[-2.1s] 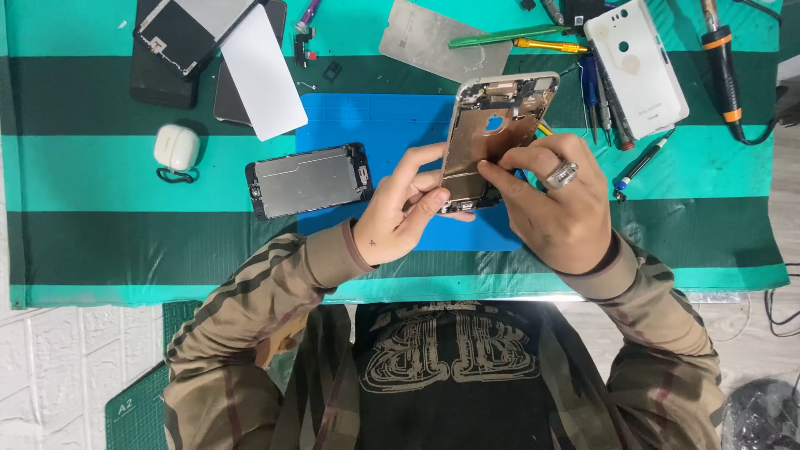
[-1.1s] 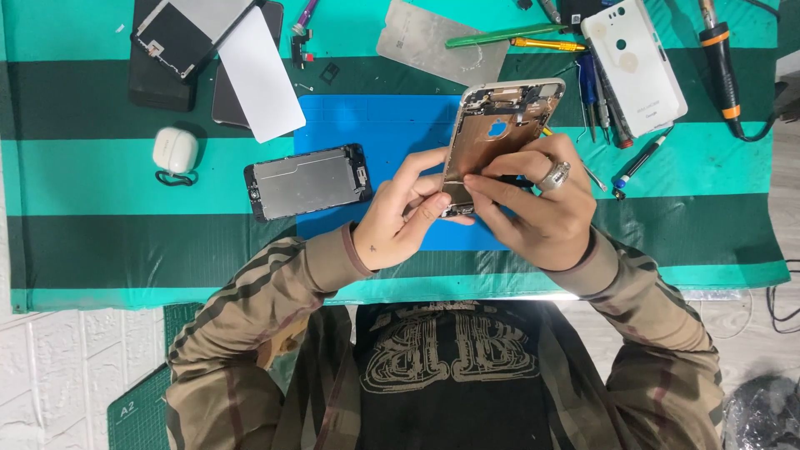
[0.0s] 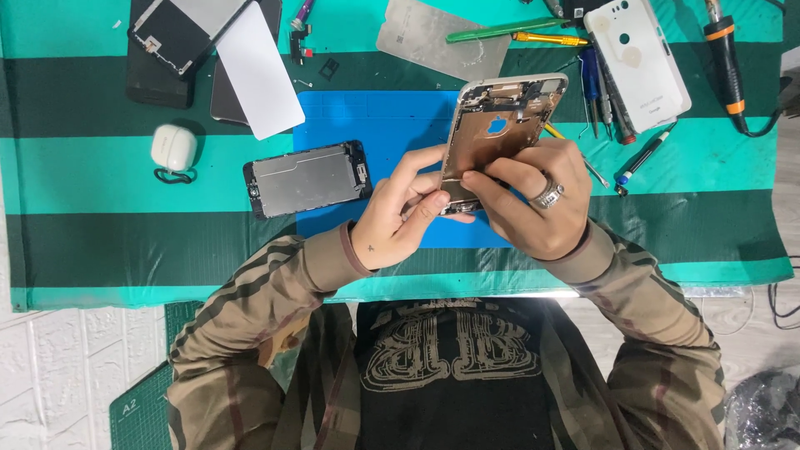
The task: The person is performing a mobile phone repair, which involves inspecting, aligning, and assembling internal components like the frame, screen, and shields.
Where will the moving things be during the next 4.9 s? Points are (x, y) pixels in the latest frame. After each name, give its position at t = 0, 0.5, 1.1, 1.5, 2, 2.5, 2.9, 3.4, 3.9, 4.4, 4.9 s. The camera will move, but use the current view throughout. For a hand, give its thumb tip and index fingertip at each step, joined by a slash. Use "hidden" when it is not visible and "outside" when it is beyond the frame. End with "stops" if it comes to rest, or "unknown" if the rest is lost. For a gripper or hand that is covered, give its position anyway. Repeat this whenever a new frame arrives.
small thin scraper blade: (455, 183) (455, 183) (455, 183) (455, 183) (455, 183) (455, 183) (455, 183) (455, 183) (455, 183) (455, 183) (559, 97)
left hand: (446, 195)/(459, 148) (444, 194)/(458, 145) (437, 184)/(450, 133) (434, 183)/(449, 137) (435, 181)/(450, 134) (438, 187)/(451, 142) (438, 189)/(450, 145) (441, 190)/(454, 147) (437, 190)/(453, 150) (445, 193)/(456, 150) (369, 119)/(368, 84)
right hand: (474, 171)/(471, 179) (474, 179)/(474, 176) (513, 159)/(487, 172) (510, 155)/(487, 177) (494, 165)/(488, 175) (500, 170)/(491, 172) (499, 166)/(486, 168) (512, 158)/(494, 167) (511, 170)/(492, 175) (507, 173)/(493, 170) (582, 104)/(582, 100)

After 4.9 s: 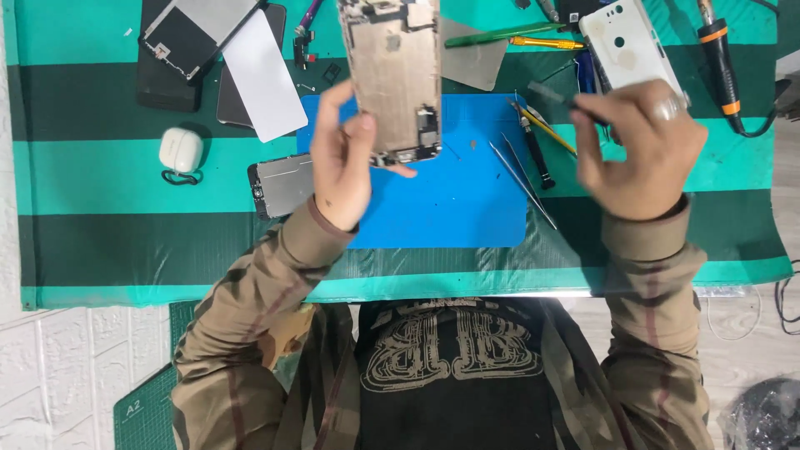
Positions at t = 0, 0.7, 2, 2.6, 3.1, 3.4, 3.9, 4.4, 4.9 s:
left hand: (369, 120)/(368, 86) (357, 108)/(360, 77) (405, 158)/(416, 131) (398, 154)/(415, 131) (406, 156)/(430, 124) (406, 157)/(428, 129) (416, 164)/(428, 130) (420, 161)/(433, 125) (419, 157)/(436, 116)
right hand: (576, 104)/(577, 100) (556, 113)/(565, 106) (499, 144)/(500, 143) (492, 151)/(499, 156) (494, 152)/(497, 153) (495, 154)/(500, 155) (503, 153)/(504, 162) (500, 164)/(489, 164) (490, 169)/(482, 160)

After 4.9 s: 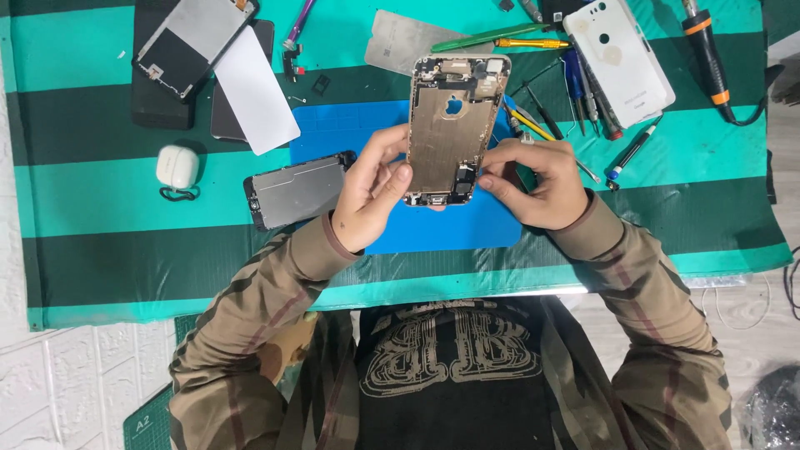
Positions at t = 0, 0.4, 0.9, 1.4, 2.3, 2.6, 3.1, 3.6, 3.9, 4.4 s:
left hand: (408, 162)/(422, 121) (396, 160)/(409, 121) (396, 153)/(408, 113) (388, 155)/(330, 49) (432, 189)/(428, 122) (429, 189)/(427, 131) (424, 186)/(424, 129) (407, 153)/(365, 80) (345, 107)/(303, 54) (342, 99)/(305, 51)
right hand: (479, 171)/(471, 162) (480, 179)/(470, 154) (477, 178)/(471, 151) (522, 126)/(515, 116) (500, 180)/(495, 152) (484, 196)/(492, 170) (484, 198)/(495, 172) (533, 111)/(528, 96) (519, 118)/(521, 106) (505, 134)/(519, 129)

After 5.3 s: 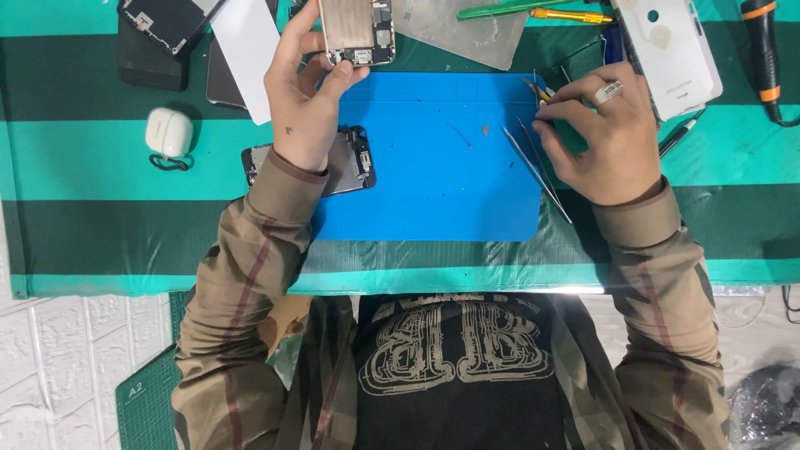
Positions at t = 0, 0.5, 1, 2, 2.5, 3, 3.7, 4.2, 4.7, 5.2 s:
left hand: (347, 62)/(314, 10) (357, 71)/(329, 24) (352, 76)/(315, 16) (400, 119)/(384, 49) (403, 120)/(390, 49) (412, 128)/(401, 55) (441, 166)/(438, 86) (437, 164)/(429, 87) (427, 150)/(412, 70) (423, 143)/(404, 65)
right hand: (534, 117)/(542, 110) (430, 167)/(405, 163) (404, 153)/(416, 164) (482, 114)/(483, 114) (478, 117)/(477, 114) (504, 112)/(495, 96) (530, 135)/(527, 122) (534, 94)/(521, 106) (490, 135)/(502, 119) (479, 138)/(500, 124)

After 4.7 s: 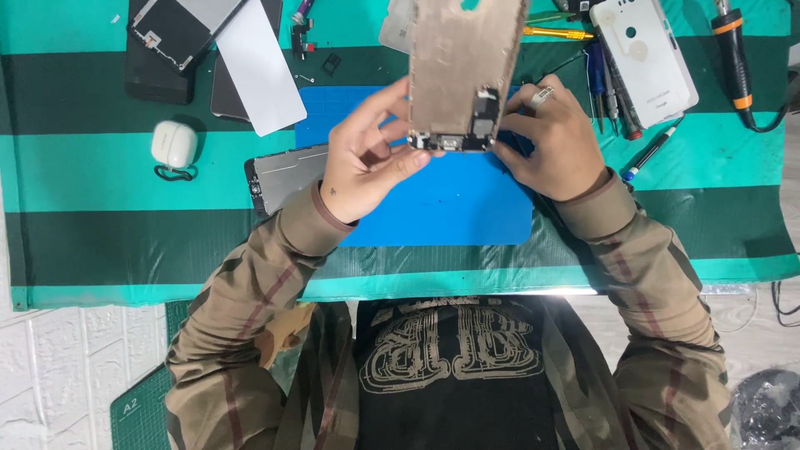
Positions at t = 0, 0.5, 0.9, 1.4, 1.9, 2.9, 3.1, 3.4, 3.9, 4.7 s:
left hand: (425, 155)/(409, 80) (421, 148)/(402, 76) (439, 161)/(419, 95) (451, 169)/(428, 103) (450, 172)/(431, 105) (453, 171)/(437, 109) (454, 173)/(442, 114) (456, 172)/(444, 113) (446, 168)/(445, 123) (441, 170)/(434, 121)
right hand: (483, 142)/(494, 127) (473, 146)/(492, 132) (481, 182)/(483, 180) (466, 169)/(472, 161) (469, 163)/(473, 164) (469, 162)/(465, 163) (469, 160)/(466, 158) (471, 164)/(467, 152) (471, 166)/(479, 147) (480, 162)/(511, 122)

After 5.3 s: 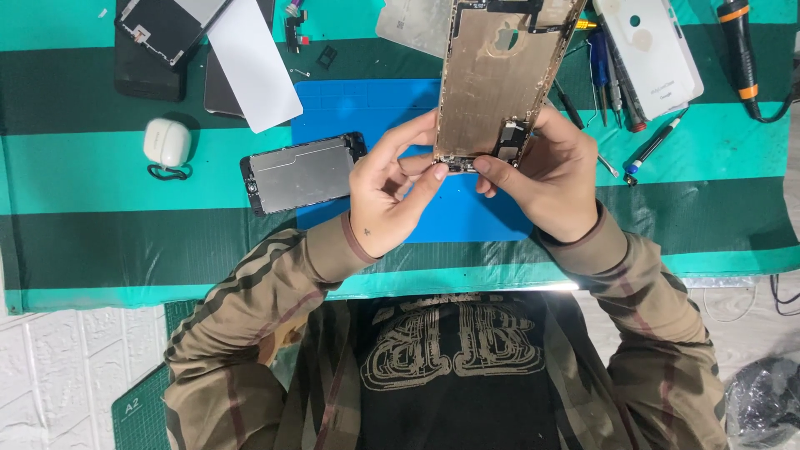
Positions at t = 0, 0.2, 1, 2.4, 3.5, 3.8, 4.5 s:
left hand: (443, 170)/(432, 118) (441, 169)/(434, 116) (441, 169)/(433, 117) (439, 171)/(431, 128) (430, 144)/(418, 90) (336, 70)/(314, 27) (227, 41)/outside
right hand: (475, 163)/(494, 132) (475, 163)/(493, 133) (475, 162)/(492, 130) (465, 165)/(462, 167) (494, 129)/(497, 132) (530, 100)/(524, 100) (531, 110)/(535, 109)

